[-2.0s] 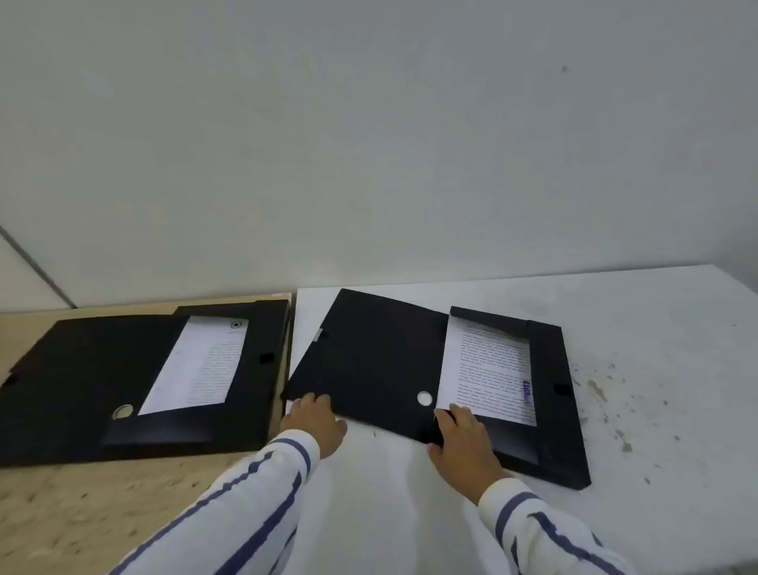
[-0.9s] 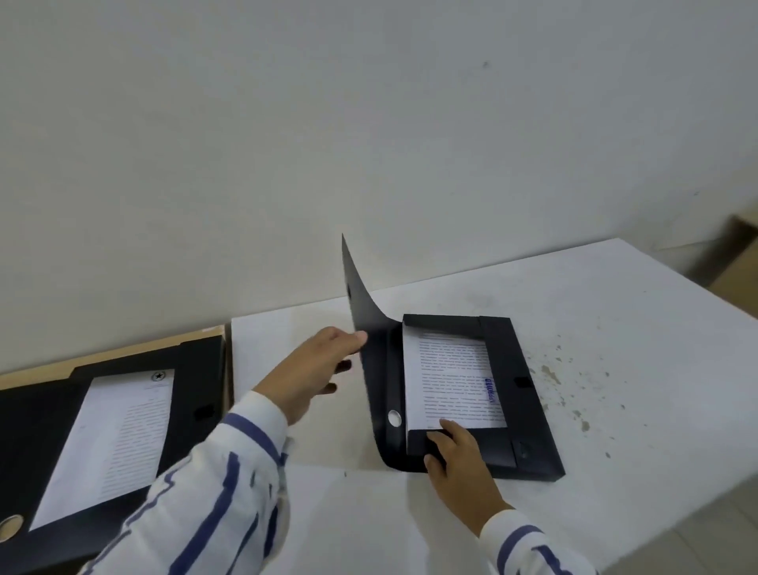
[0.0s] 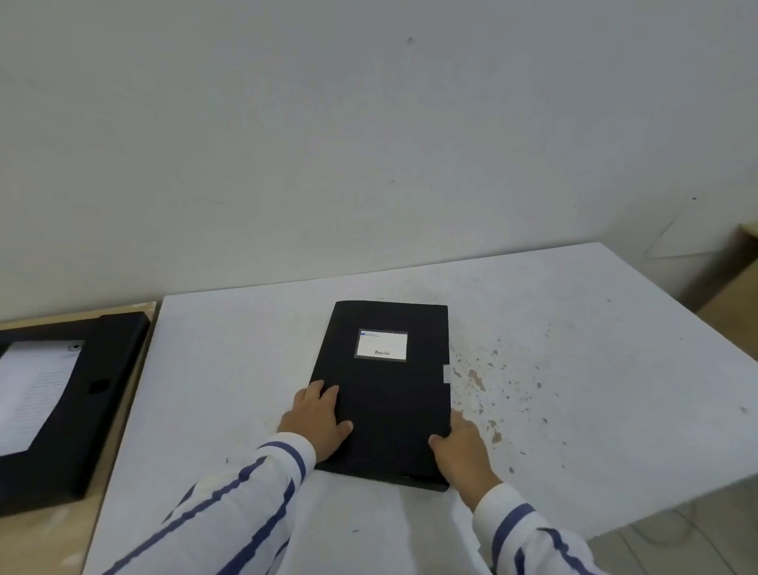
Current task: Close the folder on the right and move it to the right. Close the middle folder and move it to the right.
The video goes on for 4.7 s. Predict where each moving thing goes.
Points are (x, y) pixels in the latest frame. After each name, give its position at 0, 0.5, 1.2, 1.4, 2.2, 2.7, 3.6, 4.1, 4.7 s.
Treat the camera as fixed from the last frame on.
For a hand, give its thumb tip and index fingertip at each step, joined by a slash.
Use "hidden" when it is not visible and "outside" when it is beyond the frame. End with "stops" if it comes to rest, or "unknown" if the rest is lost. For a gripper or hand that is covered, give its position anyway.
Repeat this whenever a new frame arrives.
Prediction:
black box folder with white label: (386, 389) (370, 377) (357, 329) (358, 328) (369, 323) stops
black box folder with white label: (53, 403) (53, 403) (53, 403) (53, 403) (53, 403) (53, 403) outside (19, 408) (63, 408)
left hand: (354, 418)/(335, 382) (344, 414)/(313, 381) (342, 356)/(311, 335) (344, 353)/(312, 333) (268, 389)/(236, 372) (72, 445)/(32, 437) outside outside outside
right hand: (432, 431)/(438, 413) (423, 424)/(423, 400) (409, 344)/(415, 322) (407, 344)/(415, 321) (284, 395)/(282, 362) (102, 440)/(94, 399) outside outside (27, 402)/(54, 391)

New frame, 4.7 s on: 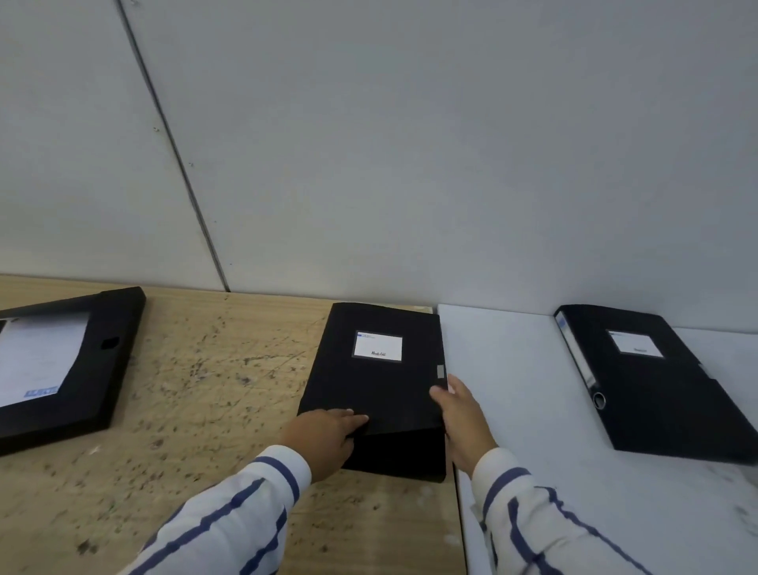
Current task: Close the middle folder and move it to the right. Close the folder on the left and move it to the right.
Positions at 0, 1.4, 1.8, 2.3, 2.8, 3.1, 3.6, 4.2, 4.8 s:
black box folder with white label: (377, 385) (471, 373) (508, 376) (508, 371) stops
black box folder with white label: (57, 368) (57, 368) (57, 368) (57, 368) (57, 368) (57, 368) (57, 368) (57, 368) (12, 391)
left hand: (354, 432)/(369, 409) (454, 400)/(430, 370) (502, 402)/(478, 377) (509, 399)/(480, 376) (458, 406)/(422, 377) (410, 392)/(382, 365) (186, 410)/(165, 387) outside outside
right hand: (428, 384)/(427, 378) (544, 434)/(535, 400) (587, 430)/(583, 391) (585, 415)/(587, 384) (505, 411)/(500, 384) (432, 403)/(422, 371) (193, 423)/(194, 388) (31, 428)/(28, 398) (33, 427)/(13, 403)

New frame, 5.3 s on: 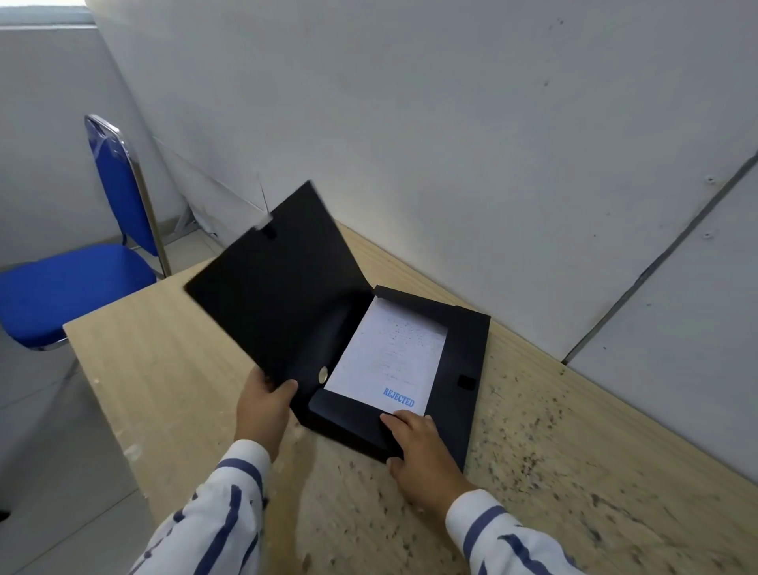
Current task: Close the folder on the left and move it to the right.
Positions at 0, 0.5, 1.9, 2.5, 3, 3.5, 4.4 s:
black box folder with white label: (367, 353) (407, 368) (412, 376) (418, 385) (556, 474) outside outside
left hand: (291, 381)/(282, 361) (326, 405)/(347, 368) (350, 393)/(346, 384) (368, 408)/(356, 398) (528, 516)/(509, 489) outside outside
right hand: (389, 448)/(383, 406) (479, 378)/(453, 370) (460, 423)/(491, 398) (479, 459)/(496, 411) outside/(700, 567) outside outside

